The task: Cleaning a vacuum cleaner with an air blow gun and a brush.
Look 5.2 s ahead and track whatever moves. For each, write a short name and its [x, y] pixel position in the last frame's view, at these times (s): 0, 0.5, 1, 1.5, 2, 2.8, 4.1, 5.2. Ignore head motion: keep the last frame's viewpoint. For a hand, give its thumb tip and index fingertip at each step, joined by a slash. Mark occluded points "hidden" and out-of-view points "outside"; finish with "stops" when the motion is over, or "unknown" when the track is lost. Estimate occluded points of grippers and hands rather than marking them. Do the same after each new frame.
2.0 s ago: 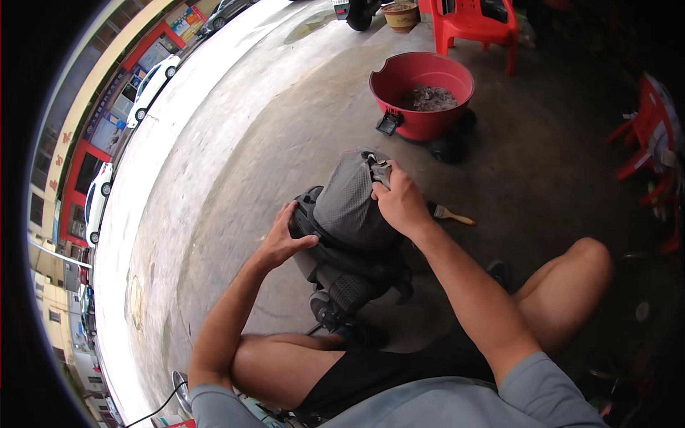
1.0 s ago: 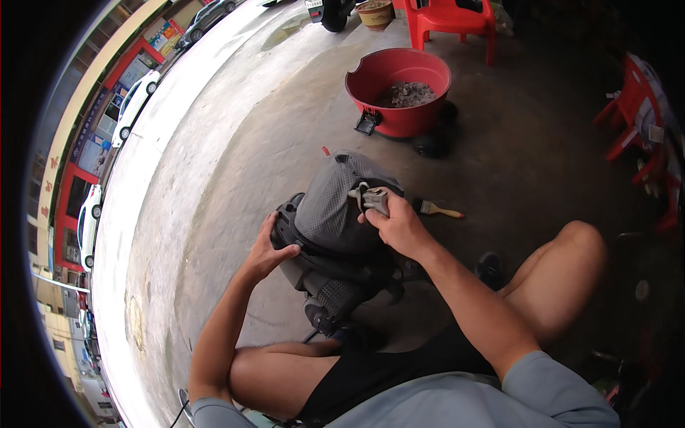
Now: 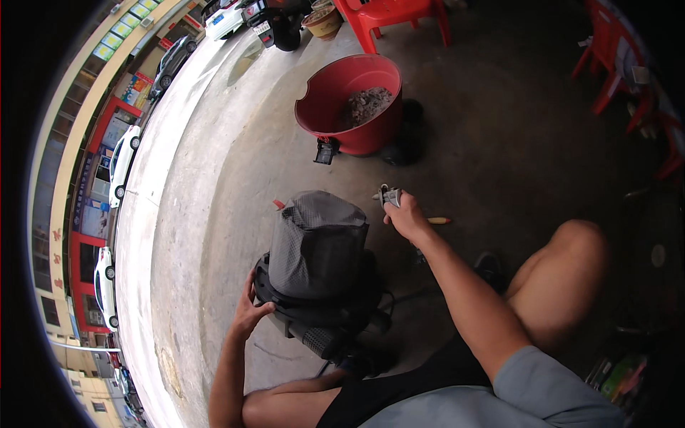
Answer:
black vacuum motor head with grey cloth filter: [317, 271] [308, 279] [309, 276] [314, 279] [315, 280] [306, 277] [305, 283] [311, 279]
metal air blow gun: [390, 197] [352, 236] [343, 233] [342, 187] [301, 179] [299, 201] [329, 256] [359, 253]
left hand: [273, 312]/[249, 275] [270, 313]/[248, 278] [272, 310]/[251, 277] [273, 313]/[251, 278] [276, 310]/[253, 275] [282, 301]/[254, 268] [288, 296]/[257, 261] [284, 301]/[254, 264]
right hand: [375, 208]/[376, 210] [361, 242]/[360, 244] [340, 243]/[341, 241] [340, 198]/[343, 198] [300, 195]/[304, 192] [299, 220]/[301, 205] [332, 267]/[330, 258] [356, 271]/[352, 259]

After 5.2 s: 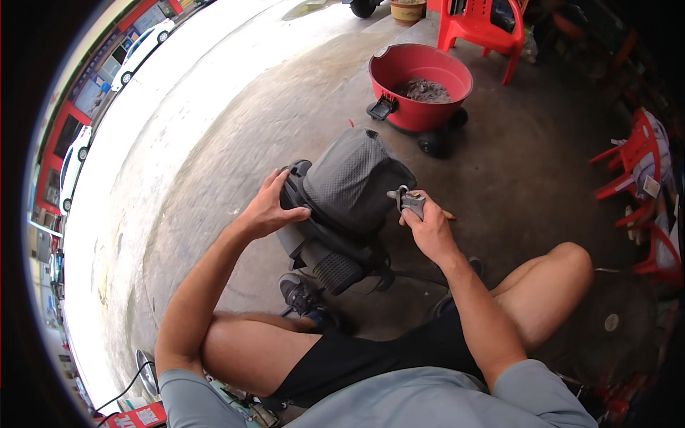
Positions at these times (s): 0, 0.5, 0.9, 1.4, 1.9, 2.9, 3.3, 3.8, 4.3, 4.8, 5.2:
metal air blow gun: [409, 201] [377, 217] [345, 226] [396, 184] [363, 195] [374, 239] [380, 228] [389, 216] [446, 186] [420, 193] [395, 225]
right hand: [400, 215]/[398, 204] [370, 232]/[371, 217] [357, 222]/[356, 207] [389, 197]/[388, 189] [363, 202]/[364, 191] [380, 244]/[378, 237] [381, 243]/[373, 218] [380, 233]/[378, 211] [440, 195]/[438, 184] [420, 202]/[416, 190] [401, 237]/[396, 230]

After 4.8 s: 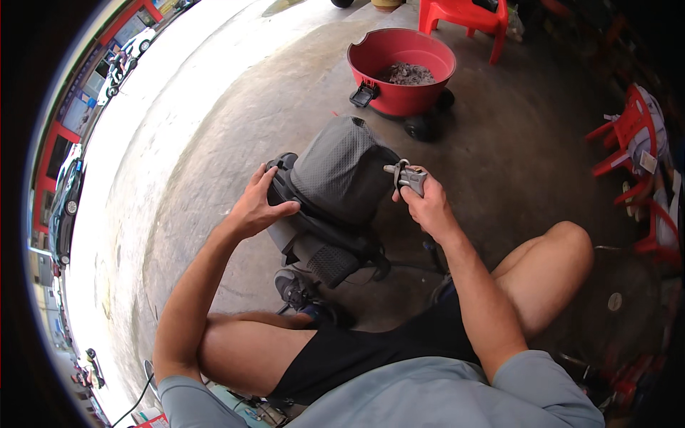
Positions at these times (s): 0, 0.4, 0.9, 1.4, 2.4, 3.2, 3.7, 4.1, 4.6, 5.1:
black vacuum motor head with grey cloth filter: [332, 199] [331, 199] [331, 199] [331, 198] [327, 205] [326, 208] [323, 202] [320, 199] [313, 201] [319, 202]
metal air blow gun: [409, 178] [386, 212] [377, 226] [359, 204] [349, 211] [361, 170] [400, 166] [390, 134] [390, 155] [388, 175]
right hand: [409, 186]/[405, 174] [393, 224]/[388, 217] [382, 239]/[376, 233] [366, 213]/[360, 204] [352, 229]/[346, 223] [360, 183]/[355, 178] [400, 174]/[396, 167] [387, 148]/[385, 144] [392, 170]/[388, 166] [387, 189]/[381, 177]

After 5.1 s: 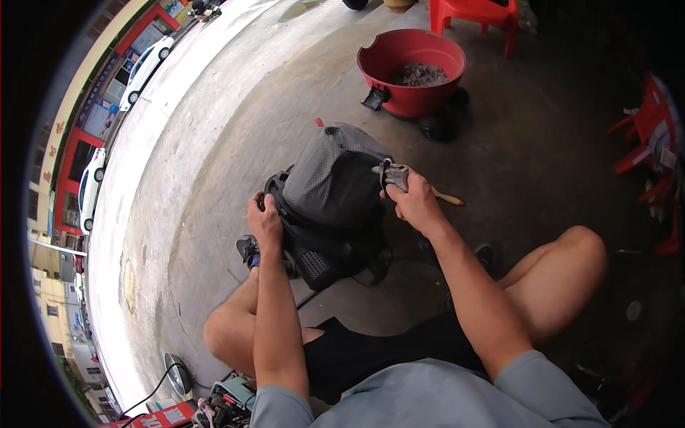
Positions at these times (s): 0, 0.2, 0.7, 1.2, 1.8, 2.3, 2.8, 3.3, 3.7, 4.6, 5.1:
metal air blow gun: [394, 174] [408, 184] [387, 157] [365, 217] [343, 226] [321, 237] [309, 205] [365, 240] [422, 185] [389, 193] [407, 222]
left hand: [268, 194]/[260, 192] [267, 195]/[261, 193] [269, 195]/[261, 192] [270, 194]/[262, 192] [270, 194]/[262, 191] [269, 194]/[262, 191] [268, 194]/[263, 192] [263, 197]/[260, 198] [264, 201]/[261, 202] [313, 232]/[269, 223] [320, 236]/[273, 226]
right hand: [393, 188]/[387, 177] [403, 191]/[401, 185] [374, 176]/[372, 168] [367, 230]/[362, 219] [346, 237]/[343, 219] [327, 244]/[322, 226] [313, 215]/[313, 199] [365, 248]/[359, 237] [409, 197]/[409, 191] [386, 207]/[380, 202] [401, 227]/[401, 225]

